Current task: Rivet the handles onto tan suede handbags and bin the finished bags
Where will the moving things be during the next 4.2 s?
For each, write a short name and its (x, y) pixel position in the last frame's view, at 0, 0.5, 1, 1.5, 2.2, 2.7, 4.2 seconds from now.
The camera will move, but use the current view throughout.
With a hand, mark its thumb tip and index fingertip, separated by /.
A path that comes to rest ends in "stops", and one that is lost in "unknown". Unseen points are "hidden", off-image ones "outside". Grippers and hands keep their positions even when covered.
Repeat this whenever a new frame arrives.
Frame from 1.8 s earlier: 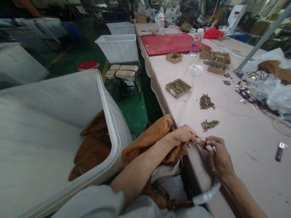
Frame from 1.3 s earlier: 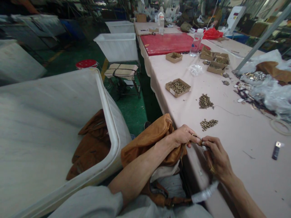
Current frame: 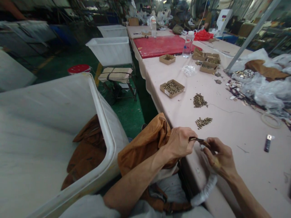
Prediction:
tan suede handbag with handle: (148, 151) (148, 154) (143, 155) (144, 154) (144, 156) (145, 155) (148, 155)
left hand: (195, 141)/(198, 141) (203, 145)/(197, 146) (199, 150)/(195, 148) (195, 150)/(193, 150) (194, 149)/(194, 150) (196, 150)/(193, 151) (201, 158)/(202, 154)
right hand: (204, 148)/(206, 144) (212, 151)/(214, 147) (212, 138)/(208, 134) (199, 131)/(198, 130) (200, 131)/(201, 133) (203, 135)/(204, 136) (205, 157)/(204, 154)

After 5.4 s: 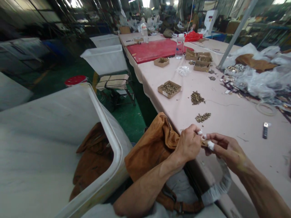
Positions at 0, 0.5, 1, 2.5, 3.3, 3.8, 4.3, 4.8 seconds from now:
tan suede handbag with handle: (152, 154) (146, 167) hidden (175, 183) (187, 166) (185, 157) (187, 153) (186, 154)
left hand: (198, 138)/(201, 137) (194, 91)/(184, 95) unknown
right hand: (209, 147)/(206, 140) (202, 159)/(198, 149) (283, 130)/(264, 120) unknown

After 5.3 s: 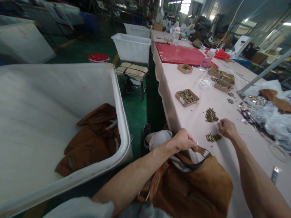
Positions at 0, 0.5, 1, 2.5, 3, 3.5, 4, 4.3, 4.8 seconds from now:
tan suede handbag with handle: (191, 183) (192, 189) (191, 190) (193, 189) (192, 189) (192, 183) (192, 184) (192, 188) (192, 188)
left hand: (199, 149)/(197, 149) (200, 148)/(200, 149) (199, 149)/(199, 149) (201, 150)/(204, 147) (213, 155)/(207, 156) (205, 157)/(203, 157) (207, 153)/(202, 152) (211, 159)/(206, 157) (207, 157)/(204, 155)
right hand: (219, 122)/(220, 126) (208, 152)/(204, 150) (206, 154)/(202, 154) (211, 155)/(212, 154) (215, 160)/(215, 158) (217, 145)/(217, 144) (214, 147)/(215, 148) (226, 146)/(225, 146) (214, 154)/(211, 154)

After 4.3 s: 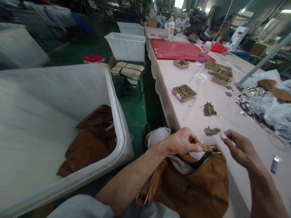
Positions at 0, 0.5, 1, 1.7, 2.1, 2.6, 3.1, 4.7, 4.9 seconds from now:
right hand: (222, 139)/(221, 140) (209, 148)/(206, 148) (208, 149)/(206, 150) (208, 150)/(206, 149) (209, 149)/(207, 148) (211, 152)/(208, 152) (209, 151)/(208, 151) (202, 135)/(204, 137) (219, 141)/(218, 138)

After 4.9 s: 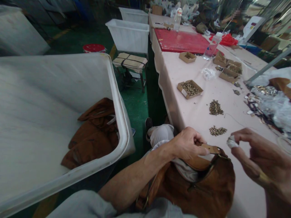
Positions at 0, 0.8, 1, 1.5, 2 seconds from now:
left hand: (212, 157)/(208, 154) (212, 158)/(207, 156) (212, 159)/(208, 154) (210, 158)/(212, 150) (211, 162)/(214, 150)
right hand: (231, 145)/(230, 141) (219, 161)/(213, 153) (220, 159)/(215, 155) (214, 157)/(215, 152) (218, 160)/(213, 151)

